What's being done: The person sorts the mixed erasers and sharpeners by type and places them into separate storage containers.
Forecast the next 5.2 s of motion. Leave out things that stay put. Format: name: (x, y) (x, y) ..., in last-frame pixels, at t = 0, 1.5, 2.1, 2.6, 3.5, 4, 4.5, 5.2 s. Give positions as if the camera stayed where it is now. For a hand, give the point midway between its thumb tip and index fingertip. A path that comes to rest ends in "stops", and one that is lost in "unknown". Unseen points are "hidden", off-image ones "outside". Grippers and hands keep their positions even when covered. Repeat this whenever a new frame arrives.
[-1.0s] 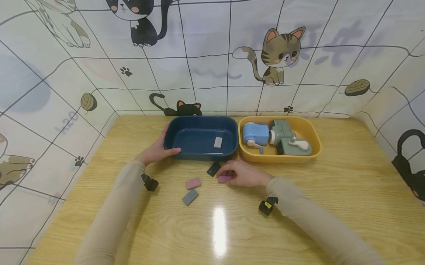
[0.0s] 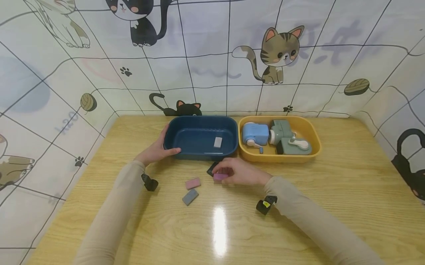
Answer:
purple eraser: (220, 177) (214, 168) (211, 162) (207, 159) (209, 151) (209, 146) (209, 143) (205, 140)
right hand: (220, 178) (213, 169) (211, 164) (207, 160) (209, 152) (210, 147) (210, 143) (206, 140)

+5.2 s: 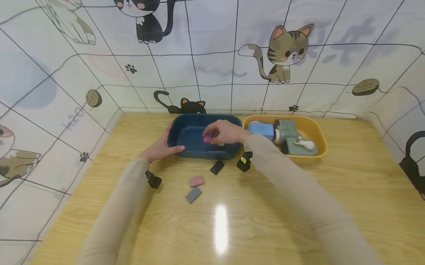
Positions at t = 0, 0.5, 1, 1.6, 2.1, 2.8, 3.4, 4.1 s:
purple eraser: (209, 140) (206, 141) (206, 148) stops
right hand: (210, 140) (207, 140) (206, 142) (208, 145) (206, 149) (204, 155) (206, 158) (210, 167)

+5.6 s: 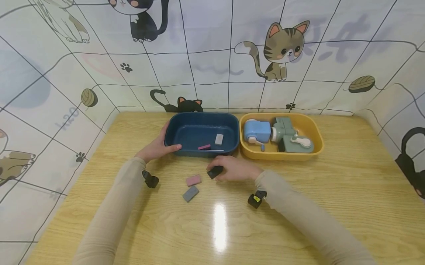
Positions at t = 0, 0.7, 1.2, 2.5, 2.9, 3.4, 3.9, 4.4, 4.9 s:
black eraser: (215, 172) (214, 174) (214, 175) (212, 174) (209, 173) (207, 171) (206, 166) (207, 161) (209, 155)
right hand: (214, 175) (214, 175) (214, 177) (211, 175) (209, 173) (207, 172) (207, 167) (207, 162) (208, 157)

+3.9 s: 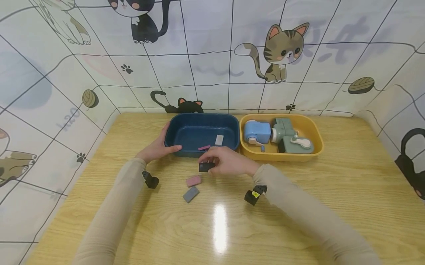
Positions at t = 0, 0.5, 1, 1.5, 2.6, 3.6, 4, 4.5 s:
black eraser: (206, 167) (208, 162) (209, 156) (213, 153) (211, 143) (208, 134) stops
right hand: (207, 168) (207, 163) (209, 157) (213, 154) (211, 143) (209, 134) stops

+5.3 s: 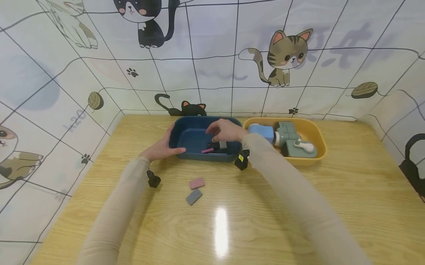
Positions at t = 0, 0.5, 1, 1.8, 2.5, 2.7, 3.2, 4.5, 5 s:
right hand: (212, 137) (209, 140) (208, 147) (204, 158) (204, 168) (204, 171) (204, 177) (197, 184) (196, 185)

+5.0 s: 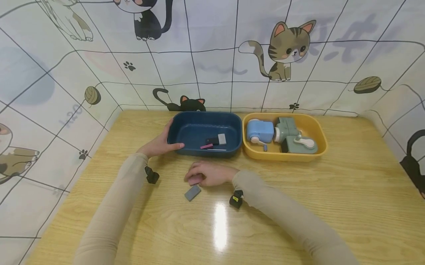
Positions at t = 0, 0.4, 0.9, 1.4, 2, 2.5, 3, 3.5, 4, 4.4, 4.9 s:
pink eraser: (195, 180) (196, 180) (198, 180) (201, 177) (202, 171) (203, 163) (202, 157) (204, 149) (204, 143) (204, 135) (206, 129)
right hand: (195, 182) (196, 182) (197, 182) (199, 179) (201, 174) (199, 167) (198, 160) (201, 151) (201, 145) (201, 137) (202, 130)

